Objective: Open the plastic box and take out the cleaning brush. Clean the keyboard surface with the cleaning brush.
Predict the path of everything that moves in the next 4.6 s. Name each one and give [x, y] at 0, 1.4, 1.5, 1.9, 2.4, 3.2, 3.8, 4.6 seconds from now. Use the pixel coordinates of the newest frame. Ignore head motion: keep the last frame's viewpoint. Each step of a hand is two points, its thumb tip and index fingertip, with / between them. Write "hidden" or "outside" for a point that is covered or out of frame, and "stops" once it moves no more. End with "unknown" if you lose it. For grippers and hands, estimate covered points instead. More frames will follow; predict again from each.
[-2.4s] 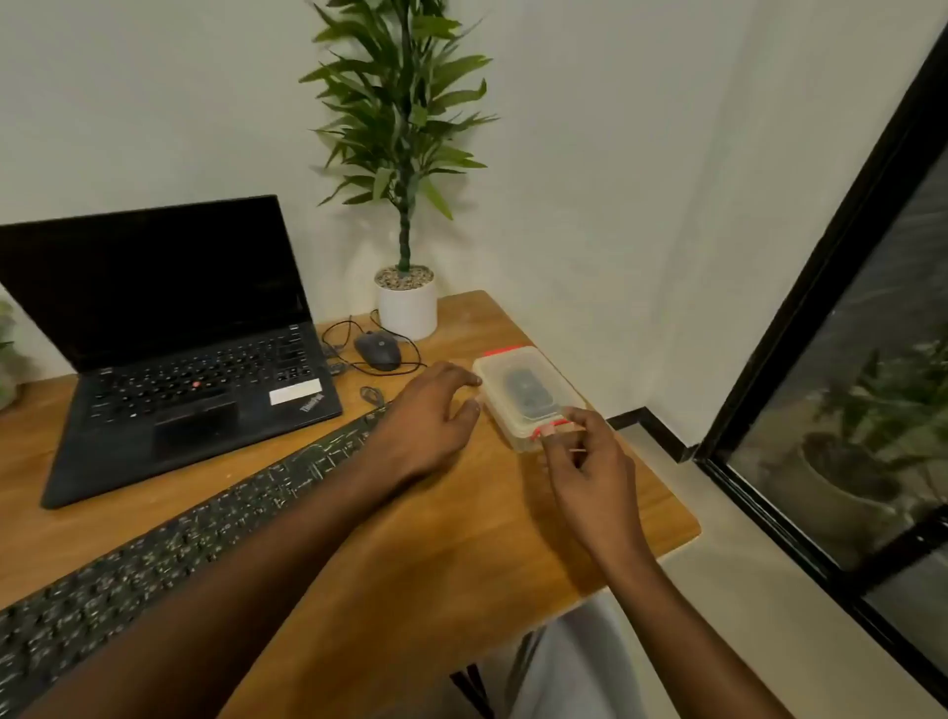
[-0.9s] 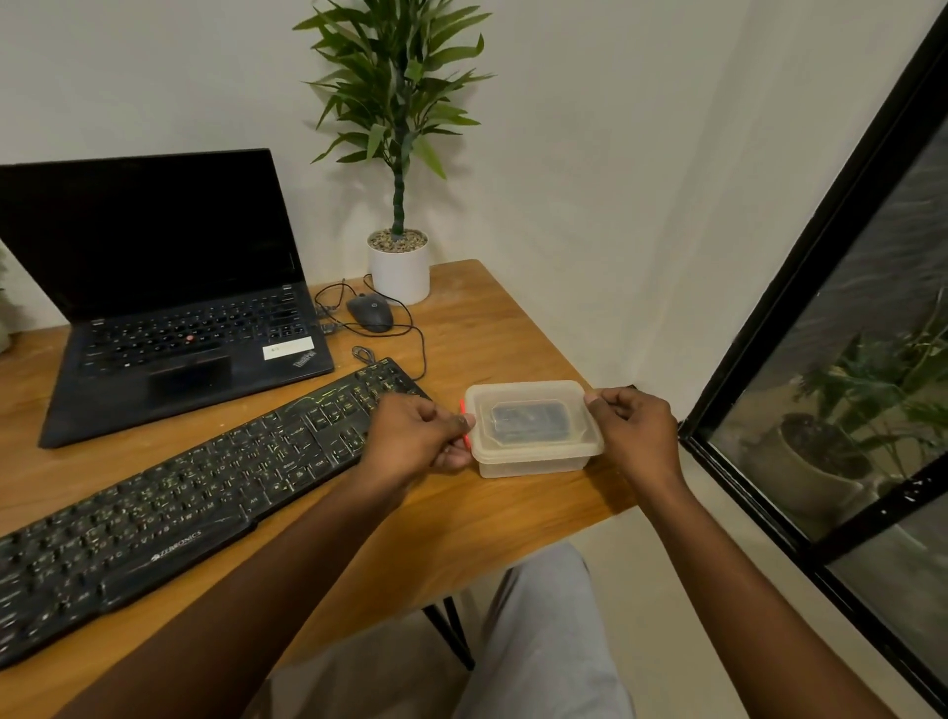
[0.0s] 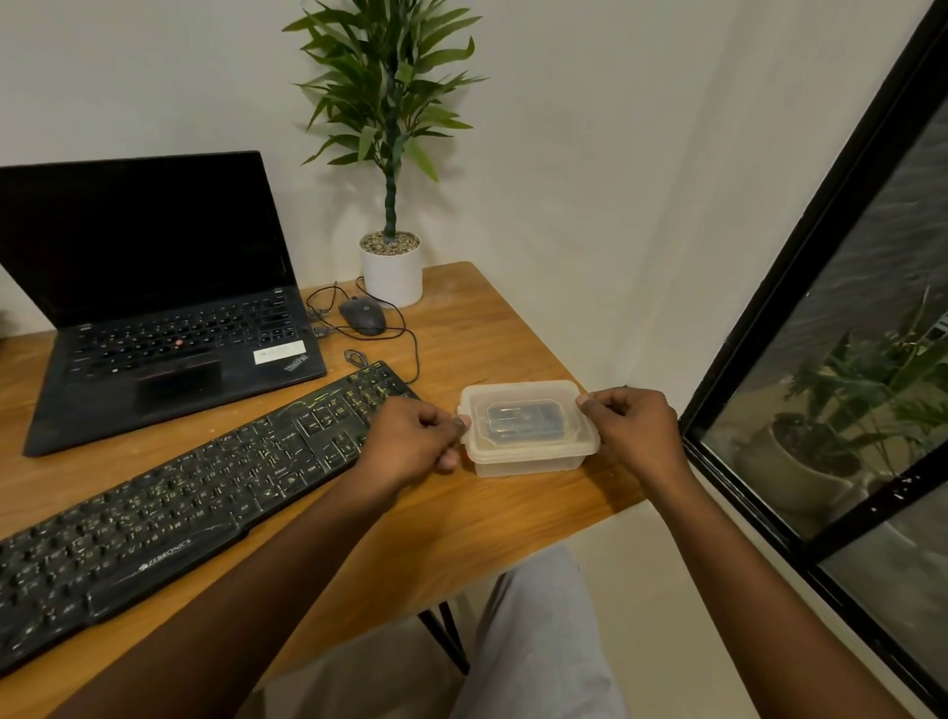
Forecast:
clear plastic box lid: [527, 420] [506, 361] [507, 363] [507, 359] [478, 367] stops
black cleaning brush: [526, 421] [524, 425] [524, 425] [524, 425] [521, 422] [440, 420] [352, 439] [345, 441]
left hand: [462, 421]/[458, 438] [464, 364]/[455, 372] [464, 367]/[455, 372] [466, 366]/[465, 369] [448, 427]/[450, 424] [400, 431]/[409, 423] [301, 474]/[320, 467] [287, 485]/[302, 471]
right hand: [583, 397]/[585, 404] [549, 349]/[554, 352] [550, 351]/[556, 352] [542, 341]/[544, 333] [532, 437]/[516, 393] [452, 442]/[411, 393] [327, 439]/[333, 420] [317, 456]/[320, 422]

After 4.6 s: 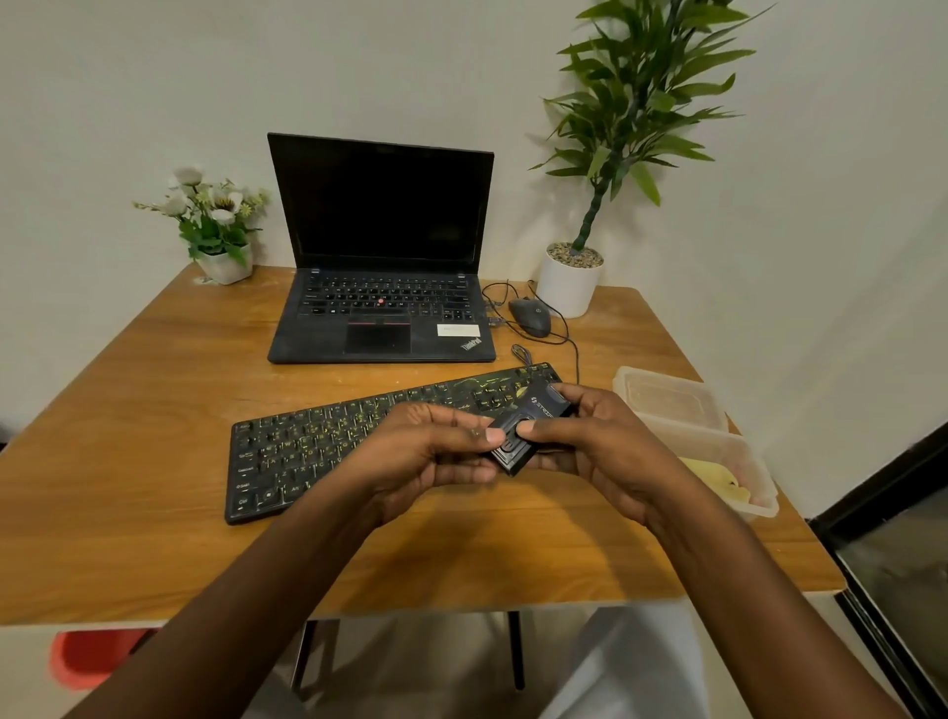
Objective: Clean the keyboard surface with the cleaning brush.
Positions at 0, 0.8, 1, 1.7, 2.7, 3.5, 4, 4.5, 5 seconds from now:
black cleaning brush: [529, 427] [519, 427] [504, 423] [345, 380] [268, 383] [253, 385] [304, 379] [293, 387] [267, 391]
left hand: [493, 450]/[494, 441] [489, 445]/[495, 435] [471, 437]/[477, 433] [225, 470]/[207, 454] [279, 502]/[228, 438] stops
right hand: [519, 432]/[519, 403] [505, 455]/[505, 407] [484, 447]/[491, 402] [320, 411]/[328, 373] [265, 415]/[253, 378] [248, 417]/[242, 383] [306, 408]/[296, 376] [298, 419]/[284, 385] [266, 424]/[257, 392]

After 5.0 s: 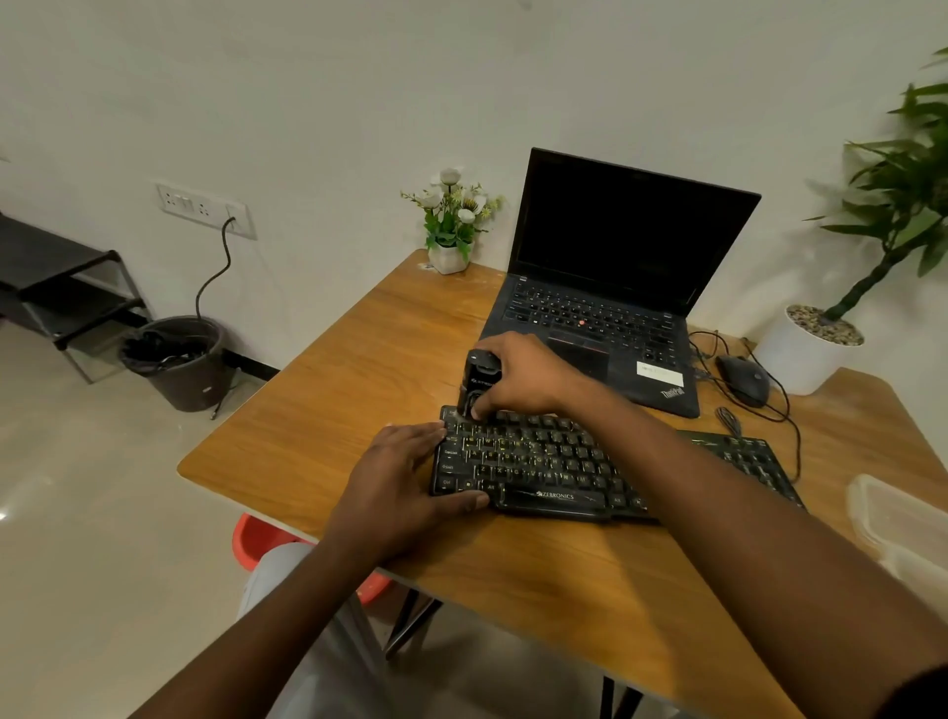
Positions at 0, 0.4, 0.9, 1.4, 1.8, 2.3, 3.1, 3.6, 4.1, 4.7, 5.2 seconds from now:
black cleaning brush: [478, 384] [465, 382] [499, 383] [490, 380] [456, 379] [487, 382] [489, 379] [464, 382] [478, 381] [508, 378] [502, 386]
right hand: [478, 417]/[477, 384] [466, 410]/[466, 379] [501, 411]/[501, 381] [491, 411]/[489, 381] [456, 409]/[456, 380] [490, 415]/[488, 385] [487, 412]/[487, 383] [468, 414]/[466, 384] [482, 414]/[476, 382] [506, 409]/[510, 382] [501, 417]/[503, 387]

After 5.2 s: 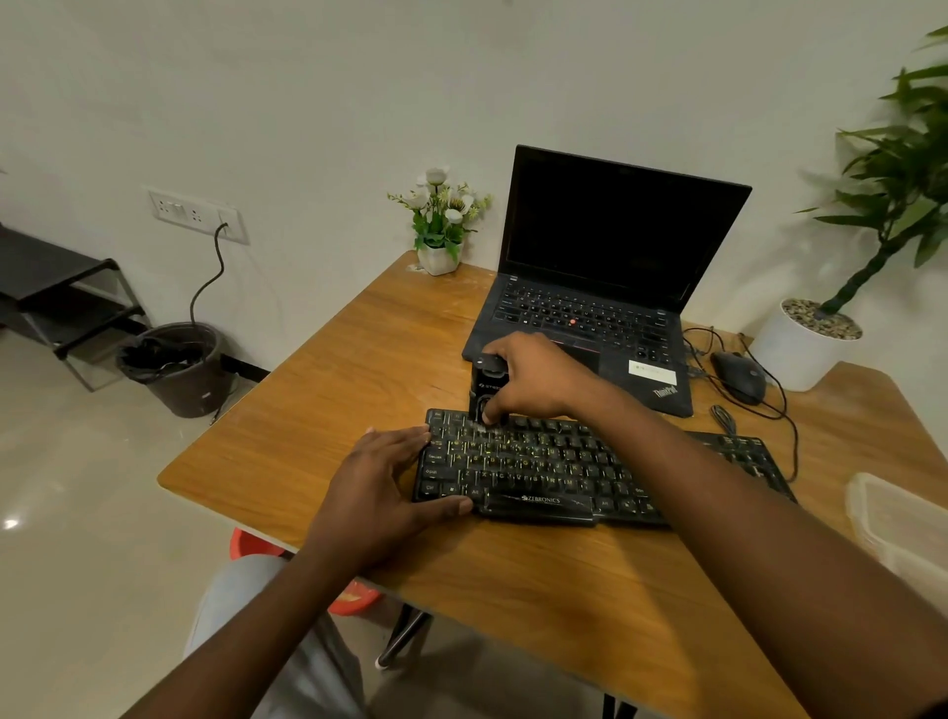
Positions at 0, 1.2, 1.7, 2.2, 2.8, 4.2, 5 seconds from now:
black cleaning brush: [486, 388] [458, 392] [447, 386] [441, 395] [471, 401] [439, 408] [494, 408]
left hand: [471, 501]/[429, 424] [469, 501]/[429, 430] [466, 501]/[430, 435] [466, 499]/[430, 437] [467, 502]/[425, 432] [469, 504]/[433, 443] [468, 502]/[422, 435]
right hand: [486, 420]/[487, 390] [461, 426]/[460, 397] [445, 421]/[449, 391] [446, 427]/[443, 398] [479, 435]/[476, 404] [441, 443]/[442, 411] [499, 445]/[494, 411]

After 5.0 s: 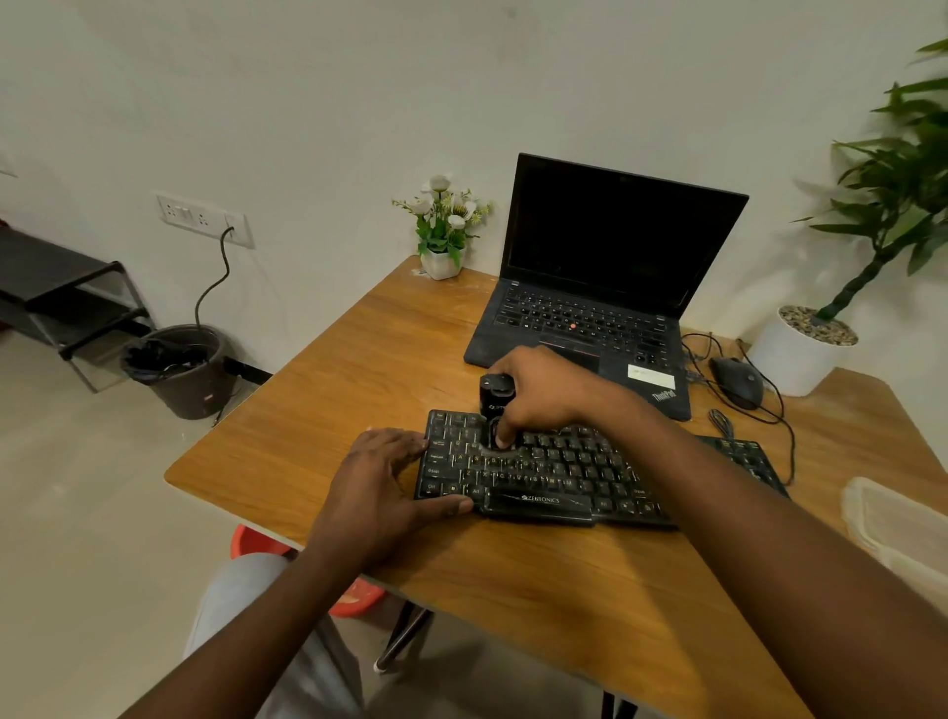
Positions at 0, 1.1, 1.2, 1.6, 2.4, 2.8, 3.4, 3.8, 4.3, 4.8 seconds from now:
black cleaning brush: [495, 409] [510, 394] [502, 400] [510, 394] [493, 420] [504, 418] [515, 416] [487, 425] [467, 422] [471, 417]
right hand: [500, 445]/[495, 412] [511, 428]/[513, 401] [501, 435]/[505, 405] [510, 429]/[512, 403] [492, 458]/[494, 424] [500, 457]/[502, 422] [513, 453]/[512, 421] [485, 465]/[486, 429] [465, 462]/[469, 427] [474, 454]/[478, 421]

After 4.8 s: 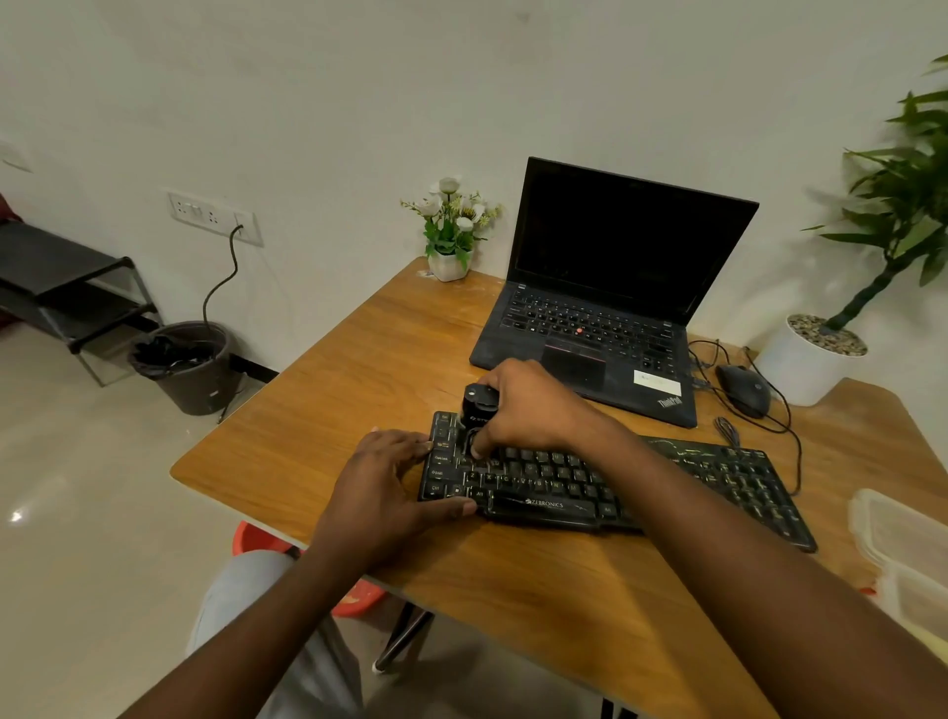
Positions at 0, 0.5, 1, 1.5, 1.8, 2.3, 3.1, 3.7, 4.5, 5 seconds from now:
black cleaning brush: [476, 420] [479, 420] [473, 421] [451, 415] [454, 429] [454, 428] [437, 430] [437, 429] [456, 436] [433, 443]
right hand: [479, 456]/[483, 424] [480, 457]/[483, 424] [476, 455]/[479, 423] [448, 449]/[453, 418] [461, 467]/[462, 432] [464, 462]/[464, 430] [443, 464]/[444, 437] [442, 464]/[443, 434] [463, 468]/[456, 441] [442, 475]/[432, 448]

